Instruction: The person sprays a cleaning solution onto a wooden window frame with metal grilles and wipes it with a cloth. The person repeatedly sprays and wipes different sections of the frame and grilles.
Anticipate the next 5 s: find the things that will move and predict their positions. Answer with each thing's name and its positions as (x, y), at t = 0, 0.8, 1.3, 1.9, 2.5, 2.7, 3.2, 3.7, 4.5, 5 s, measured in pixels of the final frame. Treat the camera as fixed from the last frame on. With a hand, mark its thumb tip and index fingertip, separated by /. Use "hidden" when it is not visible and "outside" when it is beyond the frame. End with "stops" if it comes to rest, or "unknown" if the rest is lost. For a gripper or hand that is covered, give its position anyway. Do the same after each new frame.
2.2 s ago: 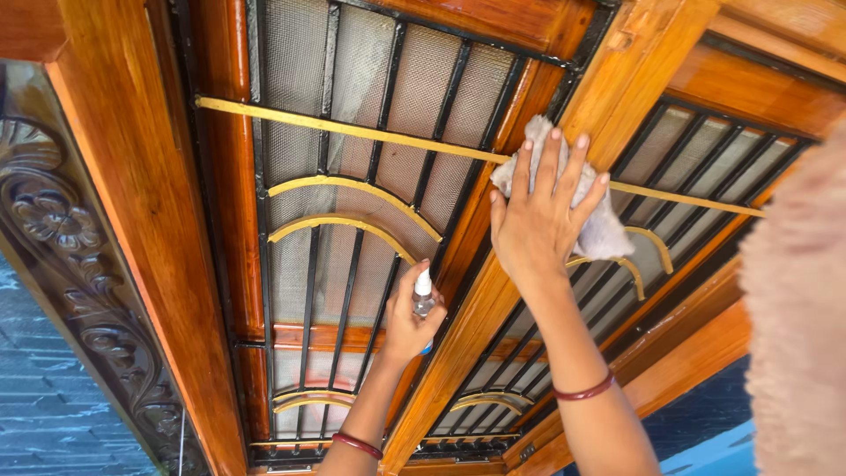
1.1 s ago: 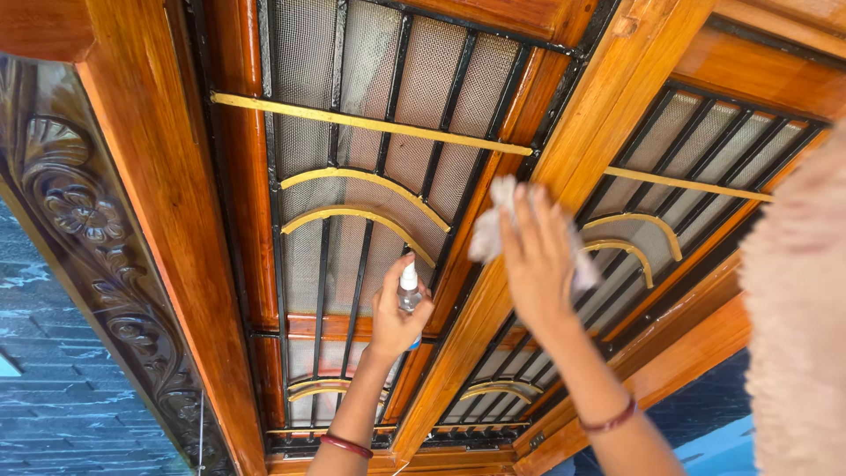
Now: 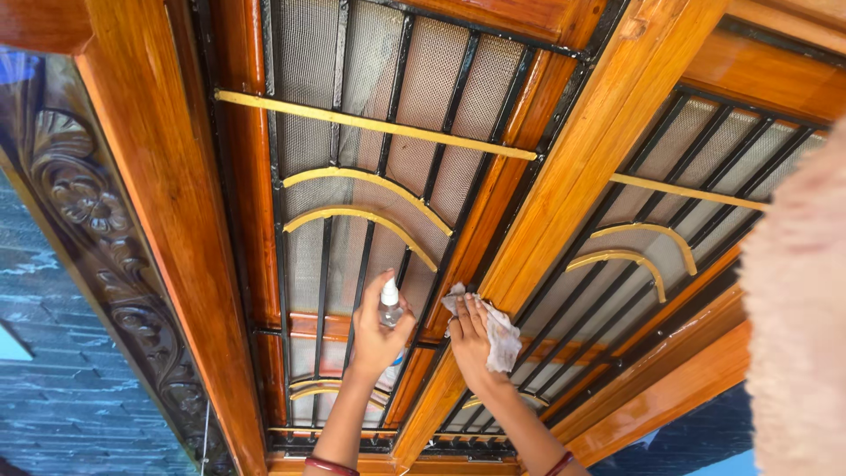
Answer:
small clear spray bottle: (390, 308) (388, 312) (383, 312) (367, 311) (355, 316) (351, 323) (335, 327) (334, 334) (353, 327) (353, 327)
white cleaning cloth: (489, 328) (497, 316) (481, 287) (529, 224) (490, 287) (472, 311) (476, 243) (466, 255) (499, 217) (479, 231)
left hand: (407, 311)/(392, 272) (407, 314)/(390, 277) (403, 312)/(383, 278) (388, 314)/(366, 279) (375, 319)/(354, 285) (372, 324)/(350, 290) (356, 327)/(333, 293) (355, 331)/(331, 299) (372, 324)/(350, 294) (373, 325)/(351, 294)
right hand: (460, 325)/(458, 323) (478, 319)/(474, 286) (496, 305)/(473, 267) (511, 233)/(533, 201) (473, 301)/(489, 275) (462, 327)/(468, 296) (463, 240)/(480, 208) (446, 249)/(471, 232) (468, 202)/(482, 174) (434, 250)/(465, 226)

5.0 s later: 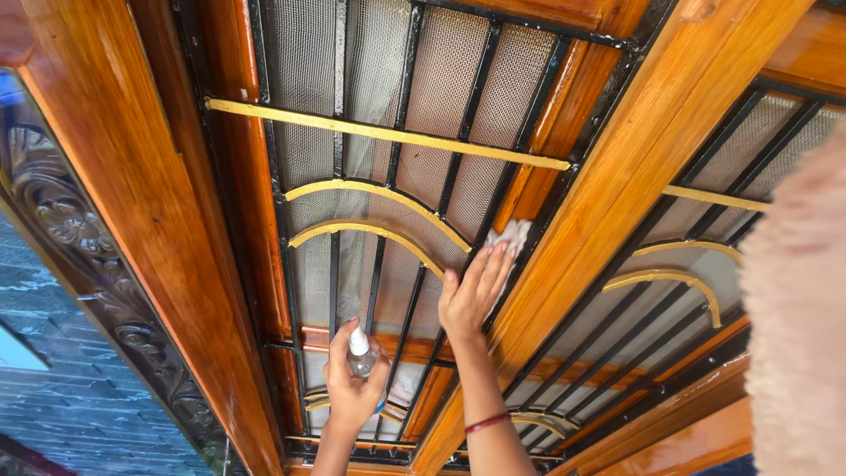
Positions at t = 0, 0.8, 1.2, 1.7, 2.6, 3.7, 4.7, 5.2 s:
small clear spray bottle: (360, 356) (366, 361) (371, 353) (322, 327) (262, 355) (287, 344) (366, 323) (366, 358)
white cleaning cloth: (505, 251) (455, 328) (459, 340) (456, 341) (420, 347) (439, 353) (453, 363) (451, 374)
left hand: (382, 353)/(358, 319) (387, 360)/(364, 325) (390, 354)/(367, 316) (339, 319)/(303, 300) (280, 345)/(229, 339) (306, 322)/(258, 322) (385, 319)/(358, 296) (377, 350)/(361, 334)
right hand: (452, 271)/(489, 246) (429, 346)/(453, 324) (453, 364)/(466, 336) (460, 359)/(476, 328) (429, 365)/(440, 330) (449, 371)/(460, 339) (463, 381)/(476, 349) (460, 391)/(472, 361)

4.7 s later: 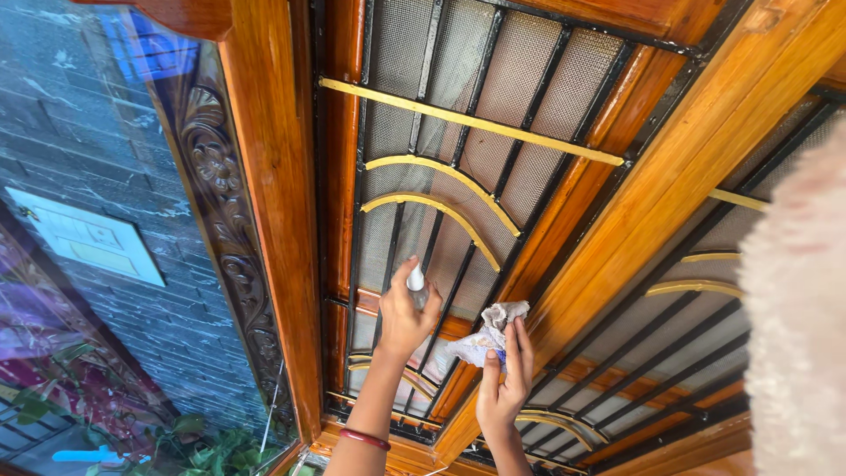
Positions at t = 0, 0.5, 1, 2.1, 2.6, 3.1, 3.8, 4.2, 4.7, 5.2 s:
small clear spray bottle: (416, 284) (410, 319) (393, 333) (332, 304) (347, 270) (355, 273) (367, 252) (362, 243) (372, 248) (357, 253)
white cleaning cloth: (488, 333) (483, 345) (483, 349) (400, 244) (415, 254) (457, 285) (456, 292) (458, 294) (439, 296) (416, 254)
left hand: (433, 285)/(413, 259) (420, 315)/(409, 296) (402, 329)/(391, 311) (338, 293)/(319, 282) (342, 254)/(330, 245) (359, 259)/(340, 256) (369, 251)/(353, 230) (363, 245)/(353, 222) (380, 249)/(367, 226) (356, 263)/(344, 231)
right hand: (494, 351)/(511, 325) (489, 362)/(505, 337) (490, 365)/(505, 341) (406, 266)/(418, 238) (423, 273)/(435, 246) (468, 302)/(474, 274) (468, 307)/(470, 280) (469, 307)/(472, 279) (452, 308)/(455, 280) (428, 272)/(442, 241)

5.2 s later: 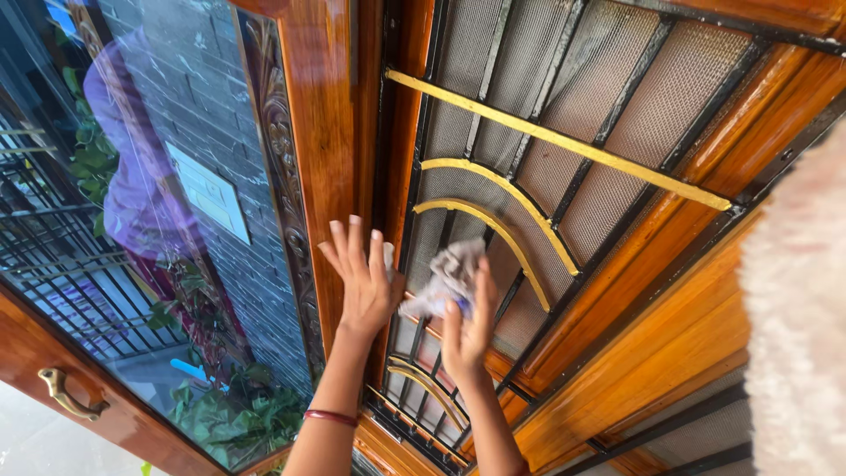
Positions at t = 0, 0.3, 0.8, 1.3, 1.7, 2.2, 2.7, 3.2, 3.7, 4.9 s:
small clear spray bottle: (389, 259) (357, 252) (353, 261) (349, 269) (346, 273) (340, 272) (338, 275) (333, 275) stops
white cleaning cloth: (446, 278) (383, 169) (379, 179) (381, 212) (377, 244) (380, 196) (375, 274) (380, 210) (382, 269) (374, 265)
wood-framed glass window shutter: (172, 231) (166, 224) (163, 229) (173, 224) (173, 222) (176, 215) (186, 213) stops
left hand: (389, 268)/(376, 232) (359, 269)/(338, 226) (358, 274)/(337, 235) (355, 277)/(337, 237) (356, 280)/(336, 237) (349, 275)/(327, 233) (350, 278)/(326, 237) (345, 279)/(324, 237) stops
right hand: (455, 302)/(480, 270) (383, 194)/(386, 165) (369, 212)/(358, 192) (365, 242)/(363, 217) (385, 263)/(370, 237) (371, 225)/(362, 196) (377, 281)/(371, 260) (370, 236)/(362, 209) (388, 288)/(379, 258) (376, 280)/(369, 256)

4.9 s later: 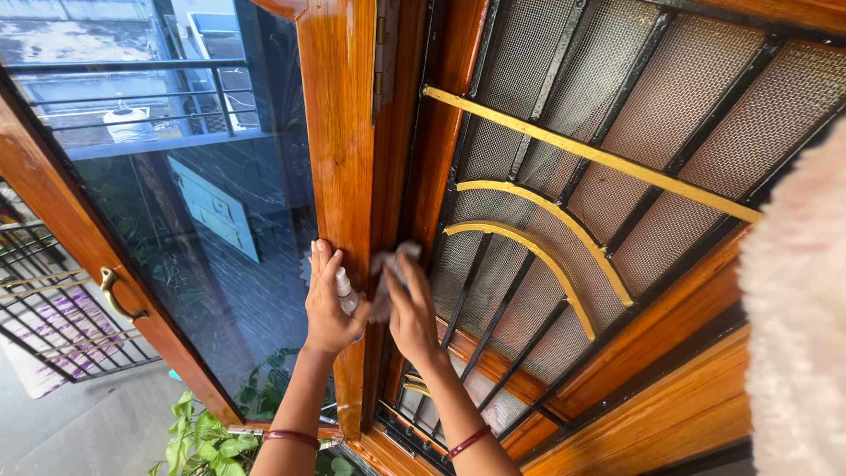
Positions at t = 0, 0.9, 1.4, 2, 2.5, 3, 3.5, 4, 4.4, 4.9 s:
small clear spray bottle: (345, 291) (342, 293) (338, 293) (332, 294) (328, 295) (329, 293) (331, 297) stops
white cleaning cloth: (390, 275) (389, 325) (433, 183) (411, 283) (411, 218) (415, 259) (411, 318) (396, 280) (399, 263) (384, 351)
wood-framed glass window shutter: (198, 218) (191, 214) (190, 212) (181, 211) (174, 213) (182, 207) (183, 216) (188, 217) (197, 214) (198, 212)
right hand: (392, 291)/(386, 266) (393, 329)/(381, 309) (409, 207)/(417, 176) (389, 305)/(398, 277) (403, 253)/(399, 222) (395, 281)/(399, 253) (389, 332)/(393, 308) (414, 284)/(399, 254) (384, 300)/(378, 268) (389, 364)/(374, 338)

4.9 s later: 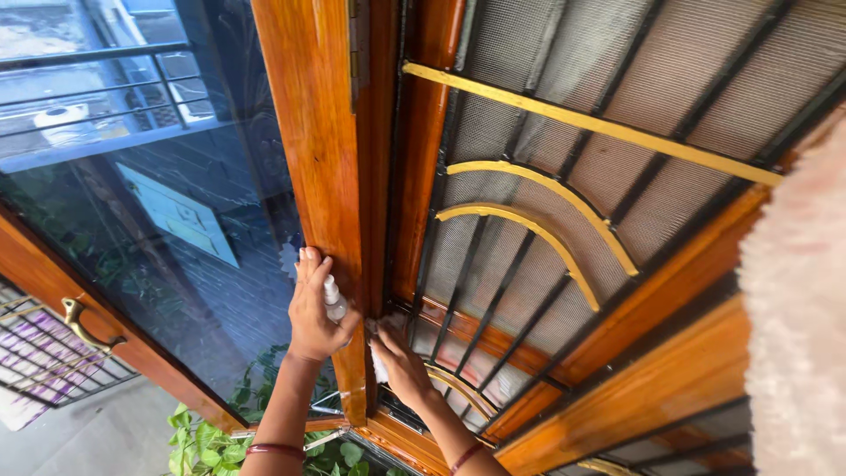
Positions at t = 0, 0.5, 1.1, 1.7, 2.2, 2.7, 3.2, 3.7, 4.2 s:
white cleaning cloth: (386, 341) (419, 238) (412, 284) (411, 240) (415, 269) (411, 256) (404, 322) (449, 240) (435, 298)
wood-framed glass window shutter: (174, 227) (169, 228) (159, 223) (153, 225) (164, 225) (154, 226) (157, 229) (165, 226) (166, 223)
right hand: (392, 353)/(374, 330) (404, 238)/(414, 229) (405, 294)/(403, 288) (412, 255)/(416, 225) (424, 277)/(428, 258) (408, 277)/(405, 246) (404, 333)/(397, 309) (450, 247)/(466, 220) (440, 307)/(442, 285)

